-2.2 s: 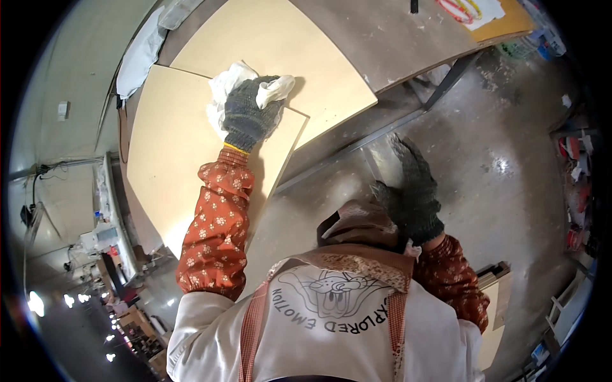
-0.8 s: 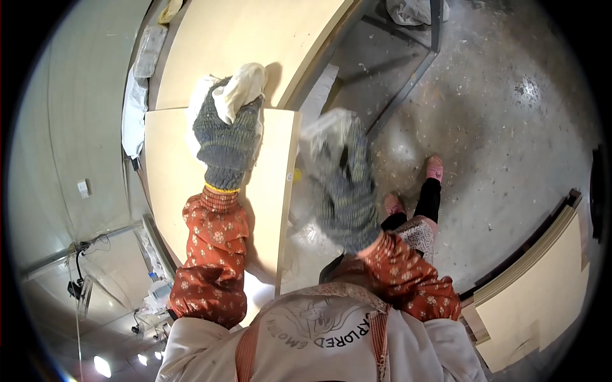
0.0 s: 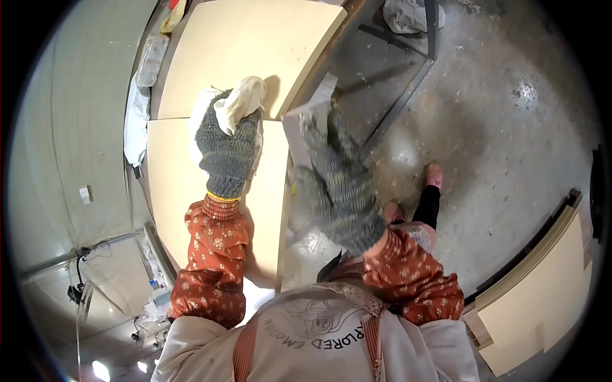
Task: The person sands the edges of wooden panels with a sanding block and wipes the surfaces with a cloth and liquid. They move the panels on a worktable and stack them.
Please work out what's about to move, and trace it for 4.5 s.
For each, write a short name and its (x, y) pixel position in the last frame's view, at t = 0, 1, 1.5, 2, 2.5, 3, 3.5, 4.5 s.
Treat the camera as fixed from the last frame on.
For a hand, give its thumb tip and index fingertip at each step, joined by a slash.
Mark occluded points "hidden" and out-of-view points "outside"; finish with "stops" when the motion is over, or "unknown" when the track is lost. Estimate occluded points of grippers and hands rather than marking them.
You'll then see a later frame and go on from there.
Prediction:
light wooden panel: (210, 191) (232, 220) stops
white cloth: (231, 108) (229, 114) (229, 114) (265, 105) (234, 246) (282, 316) (282, 336) (295, 326)
gray sanding block: (308, 129) (331, 140) (360, 152) (422, 163) (337, 110) hidden hidden (320, 81)
left hand: (254, 111)/(240, 101) (257, 106)/(249, 95) (269, 109)/(254, 91) (323, 111)/(326, 92) (256, 243)/(236, 231) (286, 284)/(264, 278) (288, 316)/(273, 317) (286, 328)/(275, 323)
right hand: (305, 179)/(306, 136) (330, 166)/(330, 122) (366, 176)/(369, 144) (430, 176)/(428, 149) (370, 133)/(343, 99) (388, 136)/(368, 113) (405, 129)/(387, 98) (351, 112)/(333, 62)

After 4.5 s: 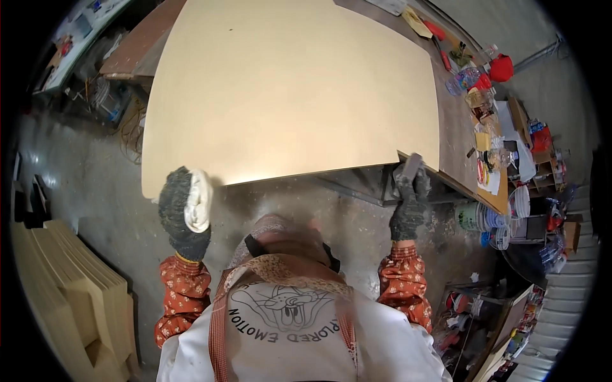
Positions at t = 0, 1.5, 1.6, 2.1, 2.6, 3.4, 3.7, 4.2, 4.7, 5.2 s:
light wooden panel: (268, 91) (268, 91) (268, 91) (261, 77) (244, 74) stops
white cloth: (196, 201) (410, 151) (410, 164) (441, 172) (485, 61) (463, 70) (436, 89) (381, 164) (467, 121) (474, 114)
gray sanding block: (411, 167) (461, 141) stops
clear plastic bottle with blue label: (464, 80) (464, 80) (464, 80) (464, 80) (464, 80) (445, 64) (408, 91) (376, 80) (450, 105) (466, 110)
left hand: (187, 194)/(184, 178) (413, 190)/(399, 158) (403, 194)/(392, 157) (292, 175)/(315, 141) (310, 161)/(321, 140) (346, 146)/(341, 105) (410, 98)/(415, 62) (397, 117)/(407, 107) (410, 114)/(412, 97) (301, 164)/(284, 131)
right hand: (400, 183)/(416, 169) (415, 166)/(417, 147) (404, 176)/(405, 158) (438, 173)/(442, 159) (485, 62)/(487, 50) (446, 44)/(445, 30) (425, 73)/(422, 57) (398, 104)/(395, 90) (472, 93)/(474, 83) (483, 98)/(485, 90)

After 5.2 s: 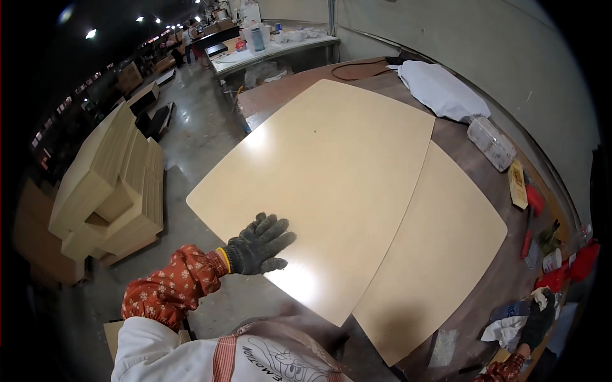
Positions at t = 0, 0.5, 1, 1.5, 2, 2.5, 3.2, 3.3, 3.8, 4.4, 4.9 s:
light wooden panel: (316, 186) (316, 186) (339, 210) (351, 216) (351, 216) (351, 216) (342, 208) (344, 212) (341, 205) (346, 196) (352, 197)
white cloth: (516, 320) (509, 337) outside (360, 352) (352, 337) (345, 330) (328, 353) (309, 358) (259, 335) (340, 282) (305, 323)
clear plastic bottle with blue label: (512, 311) (527, 318) stops
left hand: (281, 265)/(289, 235) (346, 270)/(365, 244) (383, 293)/(399, 287) (386, 303)/(398, 305) (392, 290)/(403, 295) (392, 288)/(406, 290) (245, 249)/(270, 256) (236, 247)/(258, 259) (234, 208)/(247, 212) (244, 200)/(260, 199) (241, 146)/(253, 146)
right hand: (538, 302)/(546, 292) (507, 330)/(513, 321) outside (344, 360)/(371, 348) (363, 349)/(379, 341) (367, 336)/(383, 328) (347, 327)/(351, 315) (328, 334)/(327, 322) (257, 325)/(268, 318) (321, 281)/(342, 276) (286, 313)/(312, 313)

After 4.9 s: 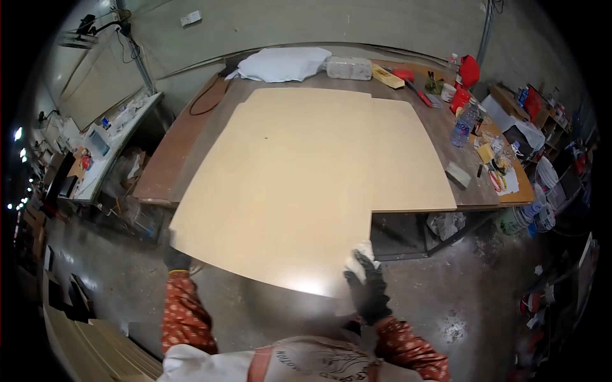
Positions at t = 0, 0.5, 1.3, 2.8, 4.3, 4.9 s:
light wooden panel: (282, 181) (284, 200) (201, 84) (286, 178) (327, 178) (327, 178)
white cloth: (361, 263) (388, 302) (374, 205) (394, 205) (501, 173) (452, 151)
left hand: (168, 233)/(175, 226) (185, 289)/(187, 276) (62, 75)/(71, 39) (190, 250)/(188, 230) (328, 251)/(319, 228) (344, 251)/(344, 226)
right hand: (345, 274)/(356, 254) (387, 297)/(393, 280) (374, 164)/(400, 121) (402, 199)/(397, 183) (508, 163)/(514, 155) (446, 185)/(445, 165)

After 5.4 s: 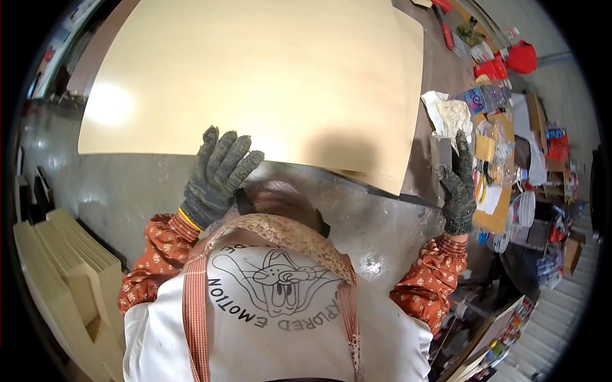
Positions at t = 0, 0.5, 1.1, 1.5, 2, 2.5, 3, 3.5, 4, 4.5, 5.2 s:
light wooden panel: (249, 76) (249, 73) (237, 78) (244, 76) (266, 77) stops
gray sanding block: (442, 155) (409, 133) (398, 131) (396, 160) (325, 202) (304, 203) (342, 209) (301, 193) (315, 206) (370, 211) (367, 194)
left hand: (243, 176)/(257, 151) (120, 85)/(113, 75) (116, 64)/(112, 58) (128, 48)/(125, 41) (269, 85)/(291, 69) (280, 94)/(304, 81) (280, 93)/(305, 81) unknown
right hand: (438, 170)/(450, 144) (409, 149)/(421, 135) (389, 136)/(425, 138) (388, 179)/(413, 174) (317, 204)/(348, 202) (301, 208)/(329, 192) (324, 215)/(348, 197) (299, 204)/(326, 183) (294, 208)/(319, 190) (355, 212)/(384, 204) (350, 205)/(376, 197)

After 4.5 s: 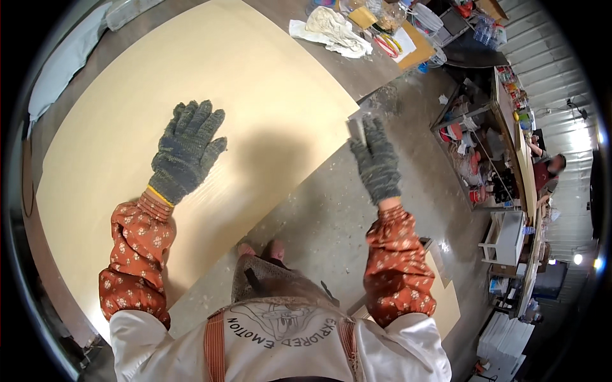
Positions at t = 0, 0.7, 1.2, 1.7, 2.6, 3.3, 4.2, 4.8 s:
gray sanding block: (357, 131) (346, 123) (335, 129) (289, 72) (266, 61) hidden (191, 12) (306, 94)
right hand: (346, 145)/(355, 119) (339, 145)/(346, 121) (332, 145)/(332, 119) (290, 90)/(282, 73) (274, 77)/(262, 65) (198, 18)/(193, 7) (196, 19)/(189, 10) (314, 98)/(301, 88)

